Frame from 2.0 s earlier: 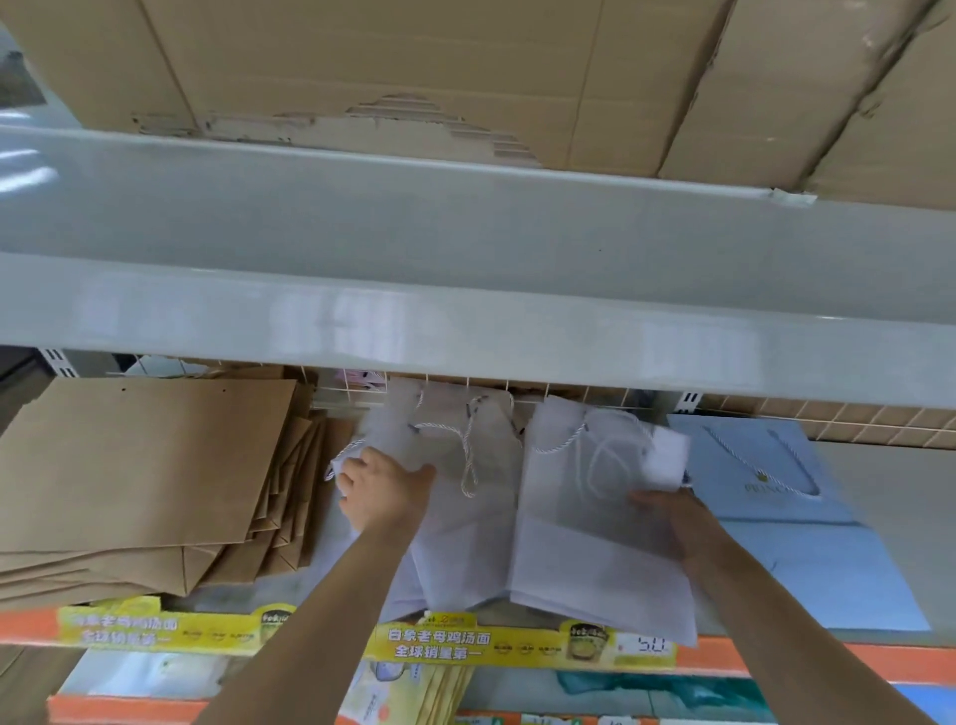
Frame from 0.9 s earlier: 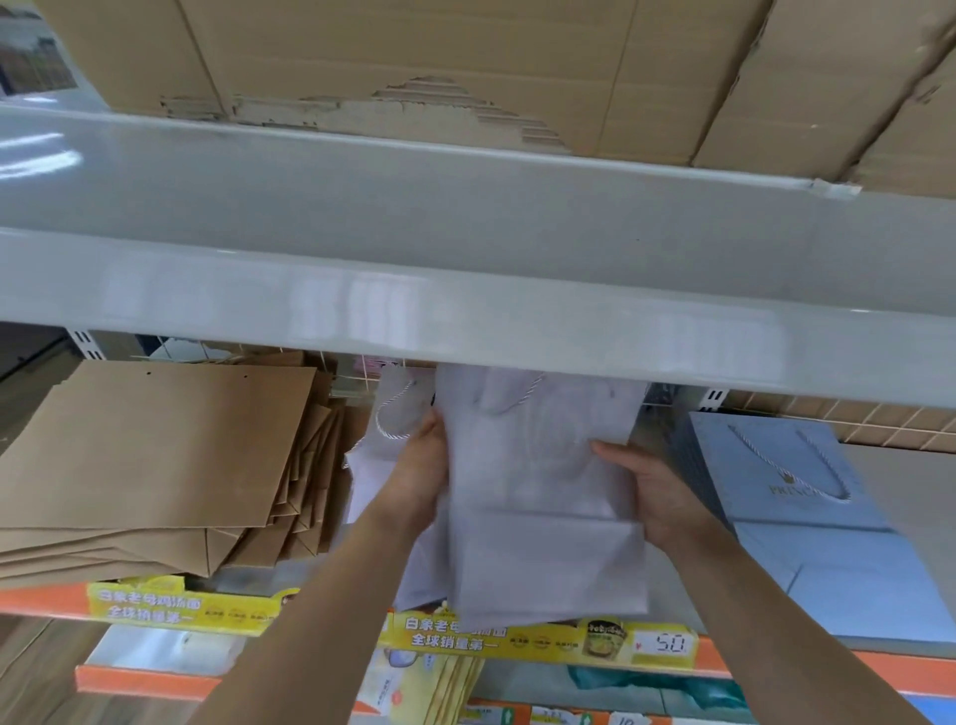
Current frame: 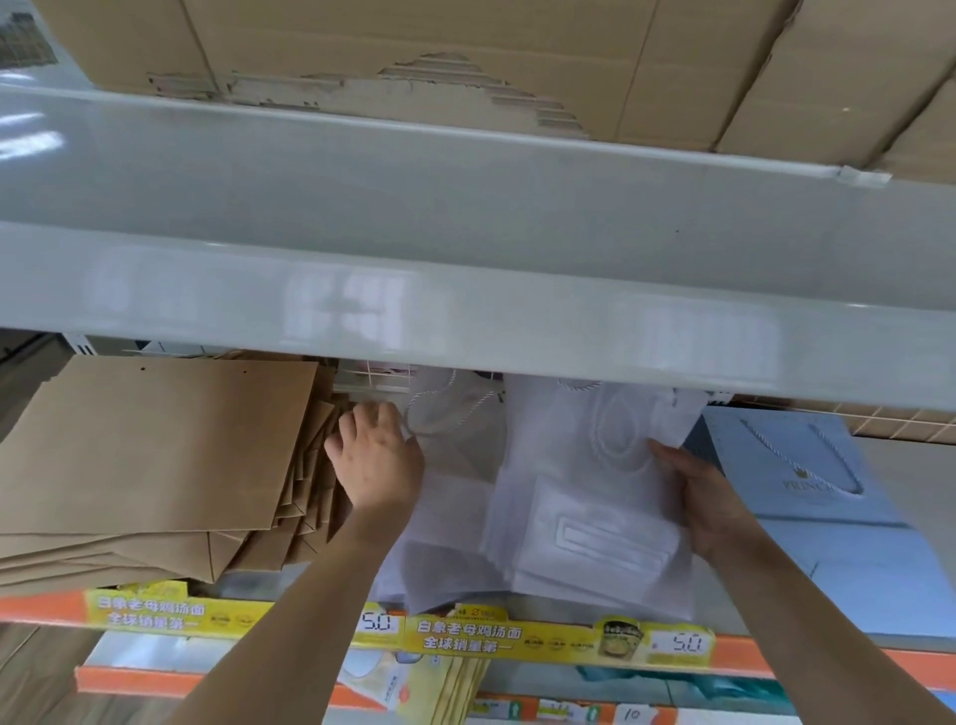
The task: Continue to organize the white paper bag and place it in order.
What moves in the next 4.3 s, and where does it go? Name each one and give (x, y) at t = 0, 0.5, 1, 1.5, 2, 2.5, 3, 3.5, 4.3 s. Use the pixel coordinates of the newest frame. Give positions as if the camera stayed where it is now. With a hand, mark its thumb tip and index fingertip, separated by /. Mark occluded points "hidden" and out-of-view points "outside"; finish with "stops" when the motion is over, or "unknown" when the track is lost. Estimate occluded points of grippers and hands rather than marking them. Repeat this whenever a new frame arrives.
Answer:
stack of translucent white gift bags: (595, 493) (613, 503) (608, 505) (668, 513) (690, 511) (695, 510) (600, 491) (658, 498) (531, 495)
left hand: (405, 436)/(393, 420) (517, 453)/(540, 432) (546, 422)/(567, 444) (526, 415)/(493, 419) (472, 445)/(430, 403) (540, 479)/(540, 470) (519, 482)/(537, 450) (466, 468)/(402, 445) (411, 454)/(417, 450)
right hand: (644, 445)/(620, 434) (663, 465)/(638, 455) (659, 465)/(633, 463) (720, 482)/(698, 464) (760, 477)/(731, 463) (764, 473)/(732, 461) (650, 459)/(631, 461) (715, 464)/(680, 463) (563, 456)/(557, 440)

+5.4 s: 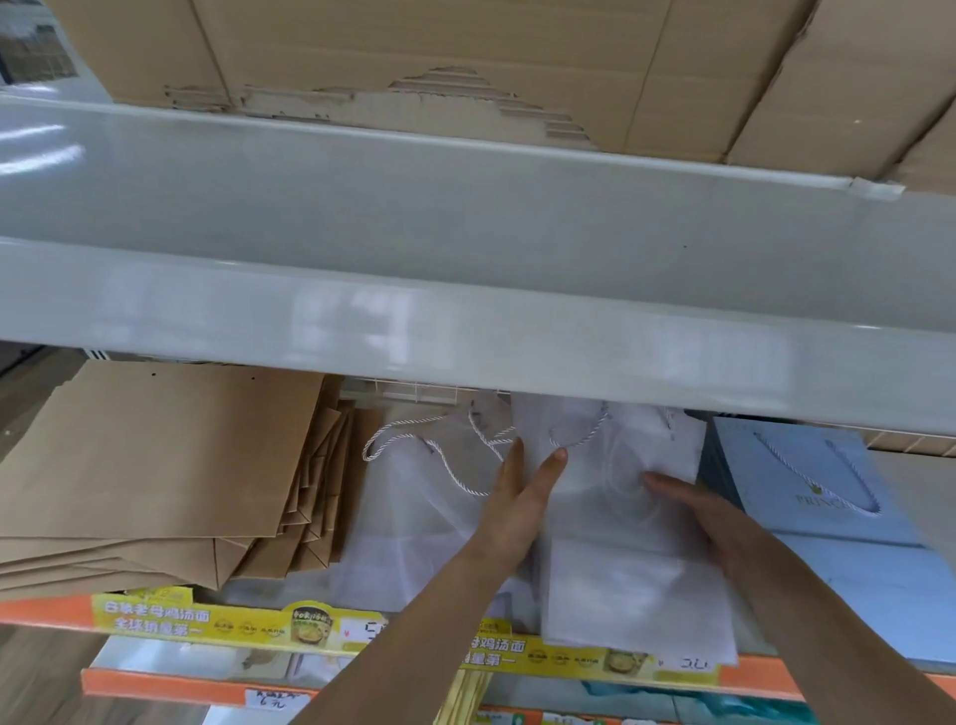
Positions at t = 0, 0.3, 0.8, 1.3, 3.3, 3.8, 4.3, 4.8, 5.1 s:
stack of translucent white gift bags: (624, 523) (632, 523) (617, 518) (516, 507) hidden (526, 460) (526, 467) (548, 485) (560, 484)
left hand: (562, 449)/(526, 434) (472, 489)/(430, 488) (423, 452)/(421, 454) (387, 442)/(367, 463) unknown
right hand: (639, 483)/(630, 478) (657, 490)/(650, 478) (645, 453)/(627, 433) (533, 462)/(531, 458) unknown

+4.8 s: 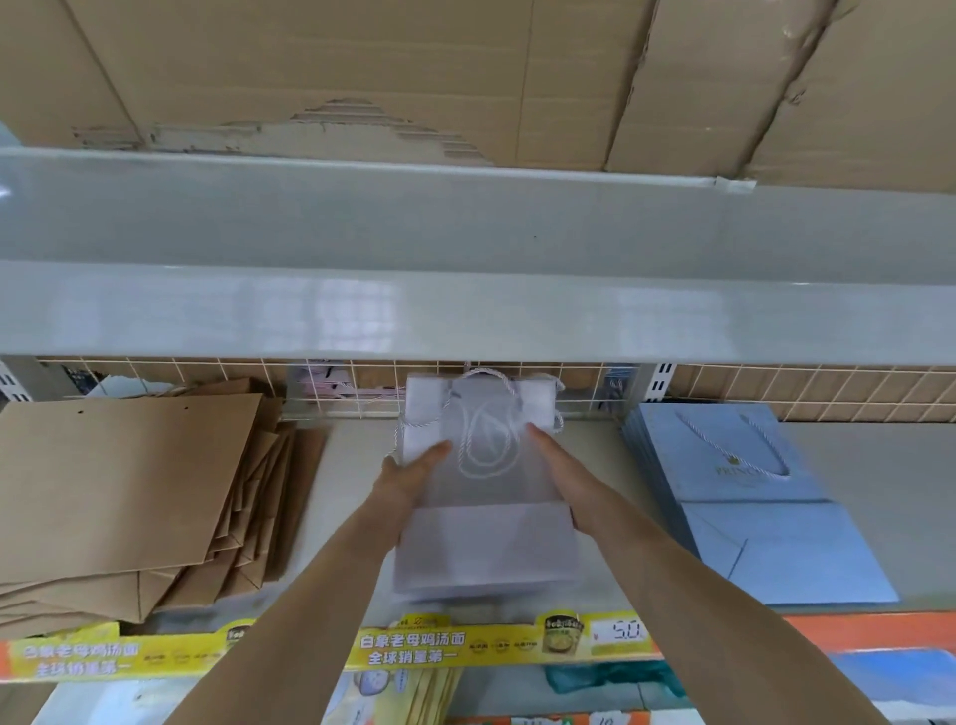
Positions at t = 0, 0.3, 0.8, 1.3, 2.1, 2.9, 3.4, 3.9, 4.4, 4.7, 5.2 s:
stack of translucent white gift bags: (485, 481) (499, 480) (501, 475) (497, 466) (504, 472) (504, 474) (500, 474) (503, 469) (508, 468) (499, 464) (499, 464)
left hand: (451, 441)/(412, 459) (454, 433)/(417, 441) (448, 435)/(423, 437) (432, 420)/(408, 411) (464, 440)/(438, 424) (458, 427)/(425, 409) (452, 433)/(418, 415) (452, 421)/(417, 427) (434, 411)/(411, 419) (347, 404)/(349, 416) outside
right hand: (524, 423)/(517, 444) (533, 422)/(540, 445) (541, 427)/(540, 431) (544, 401)/(548, 382) (548, 434)/(553, 418) (543, 440)/(555, 421) (532, 442)/(550, 418) (549, 427)/(569, 430) (568, 407)/(585, 398) (495, 376)/(488, 377) (301, 445)/(317, 477)

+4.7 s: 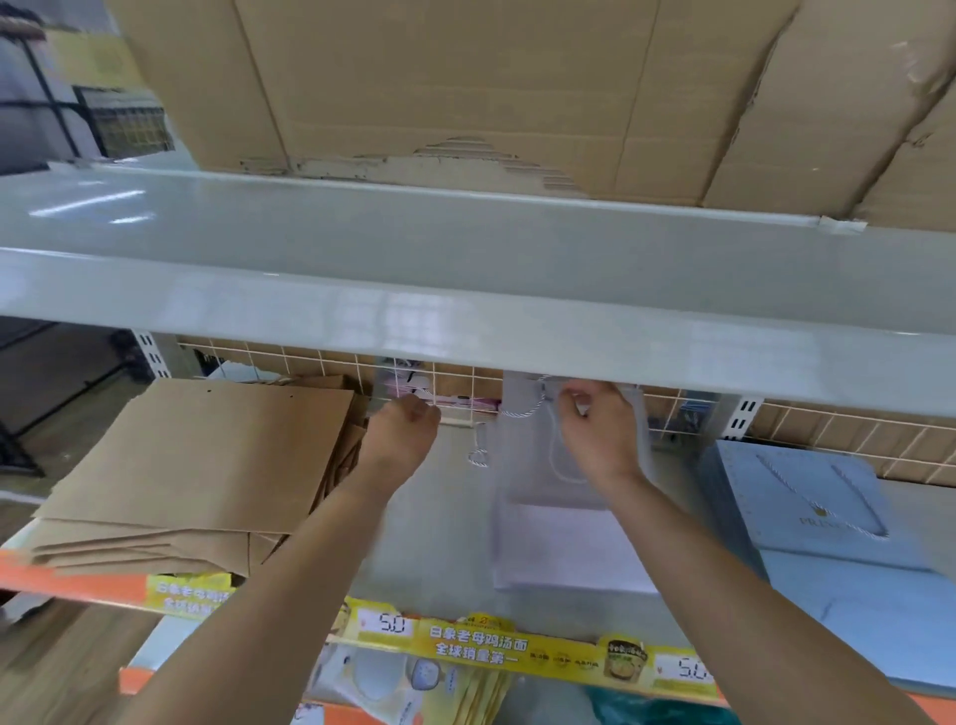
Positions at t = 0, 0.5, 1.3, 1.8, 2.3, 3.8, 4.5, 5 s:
stack of brown paper bags: (206, 469) (206, 469) (206, 474) (229, 411) (206, 450) (251, 470) stops
single translucent white gift bag: hidden hidden hidden hidden hidden (579, 669) (573, 686) (572, 690)
left hand: (428, 407)/(428, 418) (141, 419)/(84, 439) (116, 429)/(138, 461) (112, 382)/(137, 352) (108, 406)/(139, 374) (191, 436)/(204, 441) (343, 438)/(348, 430) (500, 615)/(502, 614)
right hand: (569, 395)/(562, 395) (381, 439)/(392, 471) (278, 470)/(313, 471) (313, 439)/(355, 385) (301, 401)/(339, 391) (537, 525)/(589, 516) (540, 542)/(545, 530) (548, 558)/(570, 517)

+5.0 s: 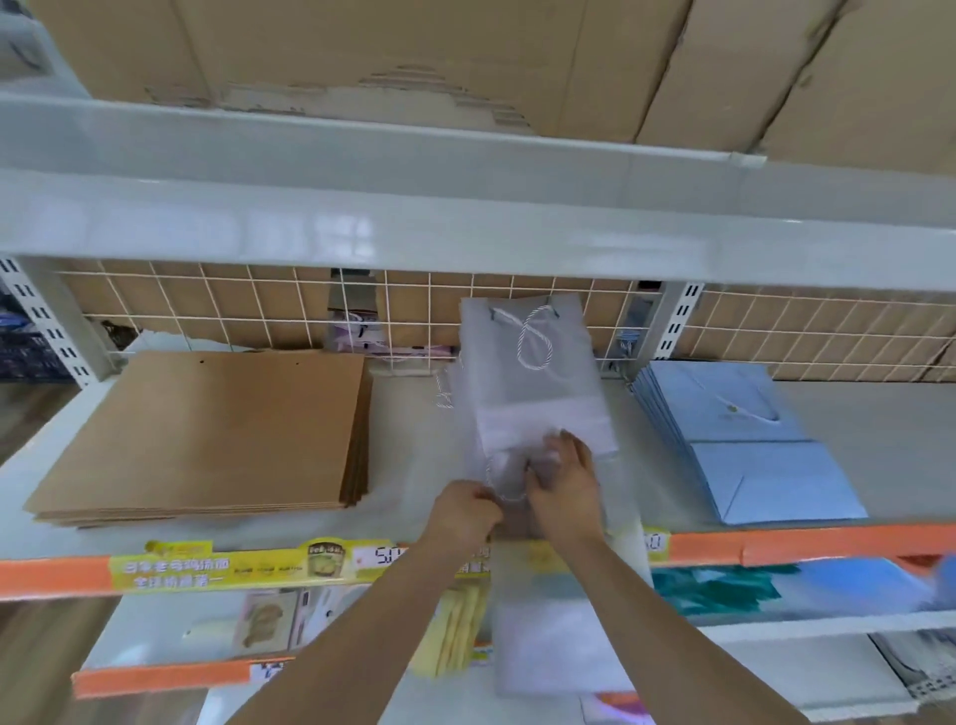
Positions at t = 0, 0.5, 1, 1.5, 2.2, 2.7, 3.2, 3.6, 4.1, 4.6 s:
stack of translucent white gift bags: (530, 381) (530, 381) (530, 410) (533, 426) (534, 420) (538, 418) (539, 446) (541, 416) (533, 420) (527, 428)
single translucent white gift bag: (568, 576) (540, 407) hidden hidden hidden hidden hidden hidden hidden hidden
left hand: (498, 528)/(502, 526) (480, 373)/(481, 365) (489, 372)/(446, 401) (496, 393)/(433, 421) (495, 370)/(456, 392) (485, 378)/(454, 393) (472, 399)/(461, 401) (474, 339)/(472, 343) (523, 376)/(502, 397) (514, 417)/(494, 447)
right hand: (531, 475)/(546, 438) (582, 396)/(633, 381) (573, 412)/(600, 390) (556, 416)/(604, 380) (589, 395)/(626, 378) (588, 397)/(614, 374) (578, 413)/(585, 382) (590, 397)/(618, 383) (591, 421)/(593, 444) (576, 406)/(573, 425)

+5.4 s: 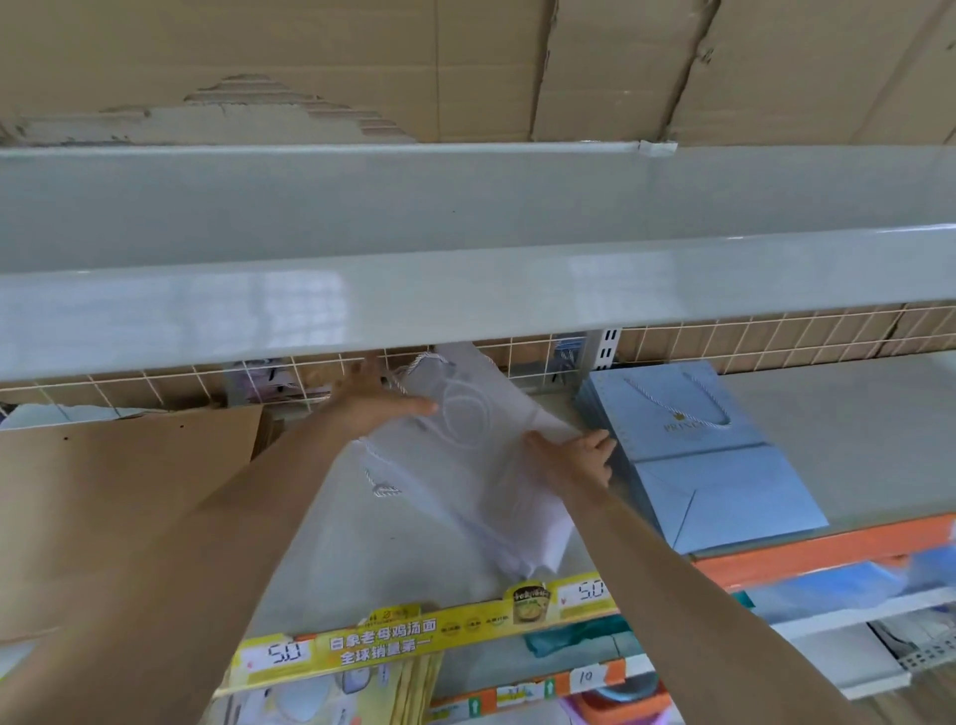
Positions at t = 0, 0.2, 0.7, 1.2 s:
stack of translucent white gift bags: (478, 456) (484, 456) (447, 472) (444, 474)
left hand: (436, 405)/(392, 377) (457, 419)/(429, 414) (414, 449)/(391, 491) (398, 433)/(377, 463)
right hand: (529, 431)/(604, 435) (546, 446)/(597, 470) (515, 426)/(527, 433) (496, 450)/(504, 448)

